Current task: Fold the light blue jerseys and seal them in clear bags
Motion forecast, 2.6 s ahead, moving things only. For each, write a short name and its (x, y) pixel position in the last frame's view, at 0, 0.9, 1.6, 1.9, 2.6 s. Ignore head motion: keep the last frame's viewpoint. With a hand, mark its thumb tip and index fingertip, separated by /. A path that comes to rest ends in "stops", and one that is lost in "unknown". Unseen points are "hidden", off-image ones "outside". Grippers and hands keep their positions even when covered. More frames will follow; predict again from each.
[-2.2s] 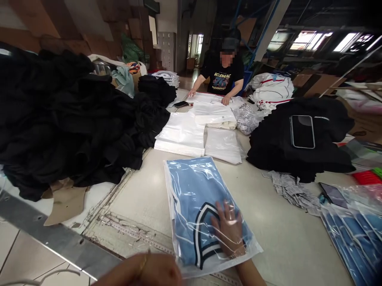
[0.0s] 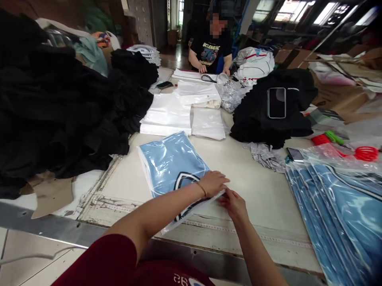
light blue jersey in clear bag: (176, 171) (177, 173) (198, 186) (202, 190) (194, 189)
left hand: (225, 187)/(225, 185) (230, 178)/(226, 179) (214, 182)/(214, 168) (216, 186)/(214, 168) (188, 167)/(184, 156)
right hand: (224, 187)/(224, 191) (195, 219)/(197, 226) (239, 215)/(239, 214) (208, 207)/(213, 193) (208, 204)/(212, 191)

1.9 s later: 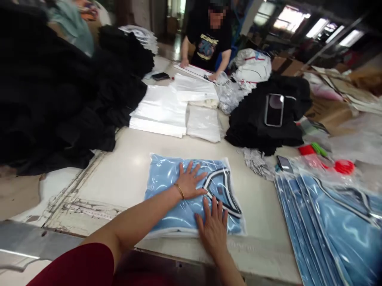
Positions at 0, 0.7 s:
light blue jersey in clear bag: (192, 195) (184, 193)
left hand: (207, 191)/(206, 172) (179, 169)/(177, 156)

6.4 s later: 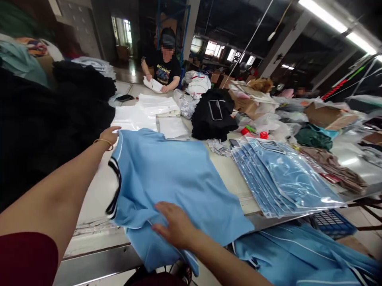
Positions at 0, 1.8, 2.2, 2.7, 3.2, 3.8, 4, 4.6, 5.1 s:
light blue jersey with striped trim: (173, 187) (168, 195) (167, 196) (171, 189) (166, 177) (162, 174) stops
right hand: (160, 222)/(160, 203) (209, 178)/(210, 171) (211, 180)/(213, 173) (207, 183)/(207, 175) (194, 152)/(194, 152) (179, 138)/(179, 140) (182, 140)/(180, 138) (213, 149)/(213, 149) (190, 151)/(190, 154)

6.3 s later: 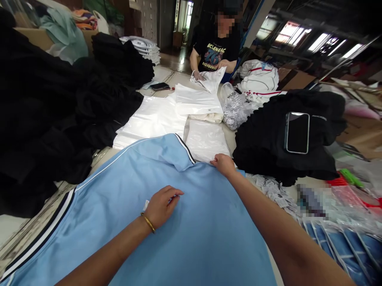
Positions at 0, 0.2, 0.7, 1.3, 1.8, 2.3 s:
white tissue paper sheet: (207, 141) (207, 142) (212, 145) (167, 203) (132, 245) (150, 228)
left hand: (178, 196)/(183, 195) (208, 181)/(211, 169) (211, 168)/(208, 157) (163, 198)/(166, 199) outside/(167, 279) (147, 225)/(148, 198)
right hand: (212, 160)/(215, 163) (211, 159)/(214, 166) (236, 149)/(234, 155) (171, 246)/(167, 254) (196, 247)/(189, 245) (196, 242)/(187, 238)

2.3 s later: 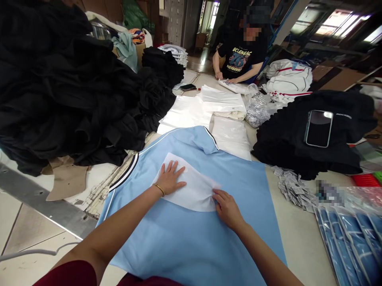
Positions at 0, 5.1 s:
white tissue paper sheet: (188, 185) (160, 203)
left hand: (186, 184)/(184, 168) (155, 180)/(152, 180)
right hand: (220, 201)/(213, 198) (194, 193)/(191, 191)

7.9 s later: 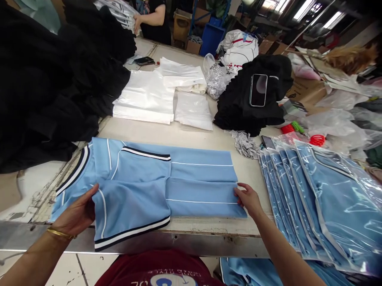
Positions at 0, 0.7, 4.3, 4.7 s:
light blue jersey with striped trim: (152, 184) (162, 187) (165, 190) (170, 183)
left hand: (100, 191)/(108, 187) (98, 183)/(113, 181) (107, 137)/(107, 141) (111, 130)/(109, 136)
right hand: (234, 189)/(237, 187) (155, 227)/(142, 227) (228, 157)/(227, 156) (230, 156)/(230, 157)

